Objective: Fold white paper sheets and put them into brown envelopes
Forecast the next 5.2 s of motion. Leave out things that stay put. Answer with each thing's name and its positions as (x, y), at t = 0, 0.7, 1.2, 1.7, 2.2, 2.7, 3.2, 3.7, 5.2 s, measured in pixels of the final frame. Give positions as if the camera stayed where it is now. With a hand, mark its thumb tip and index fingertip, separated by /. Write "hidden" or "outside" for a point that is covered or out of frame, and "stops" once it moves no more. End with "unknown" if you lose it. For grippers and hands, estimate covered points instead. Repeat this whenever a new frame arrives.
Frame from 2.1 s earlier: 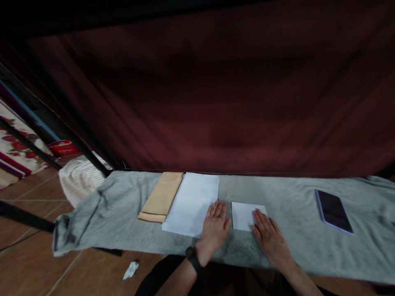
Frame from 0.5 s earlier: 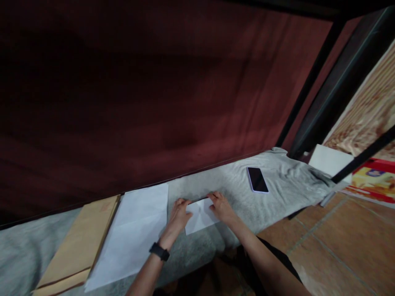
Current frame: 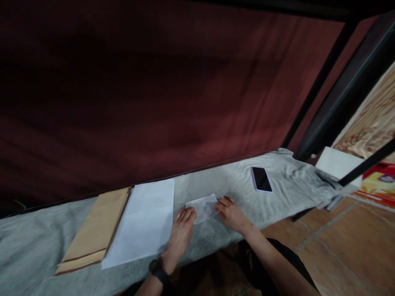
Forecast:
left hand: (187, 224)/(198, 219) (198, 220)/(197, 205) (196, 222)/(193, 206) (200, 229)/(196, 211) (203, 231)/(202, 214) (205, 233)/(202, 215) (202, 230)/(201, 216) (192, 224)/(198, 219) (208, 223)/(204, 207)
right hand: (223, 211)/(214, 212) (205, 215)/(204, 202) (213, 213)/(214, 200) (212, 218)/(212, 204) (208, 225)/(204, 209) (216, 224)/(214, 206) (212, 227)/(207, 211) (217, 218)/(210, 212) (210, 220)/(206, 206)

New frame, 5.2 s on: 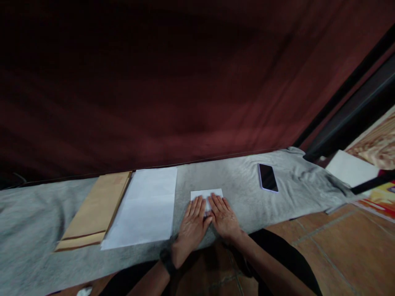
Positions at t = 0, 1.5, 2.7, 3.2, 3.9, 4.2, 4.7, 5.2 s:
folded white paper: (207, 201) (207, 203) (207, 203) (208, 203) (207, 186) (208, 207) (206, 209) (204, 210)
white paper sheet: (144, 206) (144, 206) (144, 206) (144, 206) (144, 206) (144, 206) (154, 180) (157, 181)
left hand: (209, 217)/(206, 200) (199, 206)/(196, 194) (203, 221)/(202, 204) (200, 224)/(198, 209) (192, 194)/(197, 191) (193, 223)/(202, 212) (153, 175)/(136, 169) (153, 196)/(157, 187)
right hand: (211, 213)/(208, 199) (213, 203)/(212, 192) (213, 213)/(208, 200) (221, 217)/(217, 204) (219, 186)/(213, 186) (226, 216)/(216, 215) (203, 210)/(200, 199) (205, 211)/(200, 200)

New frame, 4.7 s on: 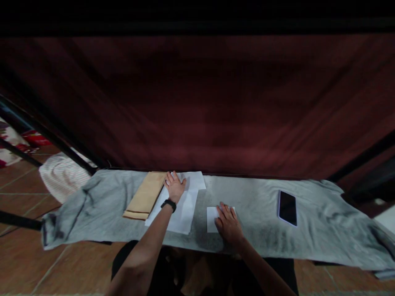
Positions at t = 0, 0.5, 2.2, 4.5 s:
stack of brown envelopes: (143, 201) (143, 201) (159, 200) (155, 201)
left hand: (184, 180)/(173, 173) (181, 196)/(184, 189) (147, 207)/(142, 203) (136, 213)/(130, 222)
right hand: (218, 219)/(216, 209) (220, 221)/(216, 210) (198, 222)/(195, 209) (226, 227)/(226, 216)

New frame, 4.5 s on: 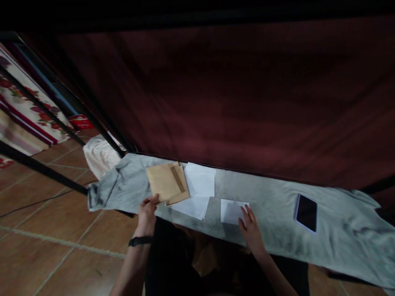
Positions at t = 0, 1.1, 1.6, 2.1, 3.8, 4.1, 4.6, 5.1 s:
folded white paper: (235, 213) hidden hidden (238, 208) (238, 208) (234, 208) (243, 203) (236, 211)
brown envelope: (164, 182) (217, 191) (222, 218) (218, 222) (223, 232) (208, 216) (203, 215) (203, 214)
left hand: (160, 192)/(155, 198) (223, 226)/(237, 210) (227, 239)/(243, 216) (225, 243)/(234, 211) (212, 235)/(224, 216) (203, 224)/(203, 204) (199, 226)/(199, 204) (200, 225)/(199, 203)
right hand: (240, 219)/(239, 208) (232, 212)/(230, 204) (236, 224)/(235, 218) (238, 226)/(235, 221) unknown

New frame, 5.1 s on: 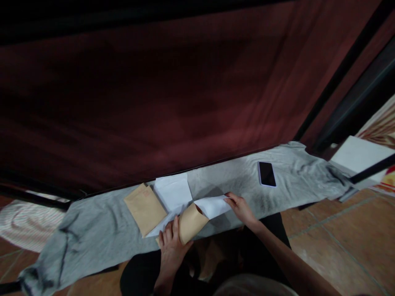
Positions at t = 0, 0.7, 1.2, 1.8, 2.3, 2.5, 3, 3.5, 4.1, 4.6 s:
folded white paper: (212, 206) (212, 203) (214, 205) (217, 200) (229, 196) hidden hidden hidden hidden hidden
brown envelope: (186, 225) (198, 221) (201, 219) (203, 216) (205, 198) (207, 196) (213, 194) (217, 190) stops
left hand: (187, 237)/(176, 218) (198, 232)/(188, 212) (199, 230)/(191, 209) (198, 224)/(194, 205) (200, 216)/(187, 202) (212, 215)/(212, 213) (223, 213)/(218, 213) (211, 204)/(209, 196) (210, 213)/(212, 204) (221, 189)/(222, 179)
right hand: (225, 200)/(223, 202) (215, 208)/(212, 209) (219, 209)/(214, 209) (221, 206)/(219, 202) (224, 201)/(222, 201) (226, 201)/(224, 198) (229, 202)/(227, 201) (229, 205)/(230, 208) (226, 211)/(222, 200) (222, 214)/(219, 202)

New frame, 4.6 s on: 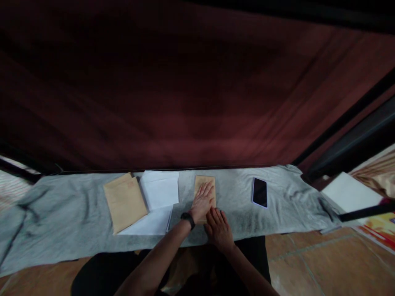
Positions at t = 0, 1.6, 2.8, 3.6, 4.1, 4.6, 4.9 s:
brown envelope: (204, 198) (204, 199) (207, 190) (211, 197) stops
left hand: (212, 198)/(214, 188) (194, 219)/(199, 217) (210, 210)/(205, 198) (208, 216)/(208, 210) (212, 199)/(214, 190) (213, 193)/(217, 185) (214, 222)/(219, 209)
right hand: (207, 225)/(206, 212) (206, 233)/(204, 219) (212, 217)/(210, 208) (222, 221)/(218, 215) (214, 225)/(214, 211) (214, 225)/(214, 212) (218, 227)/(215, 214)

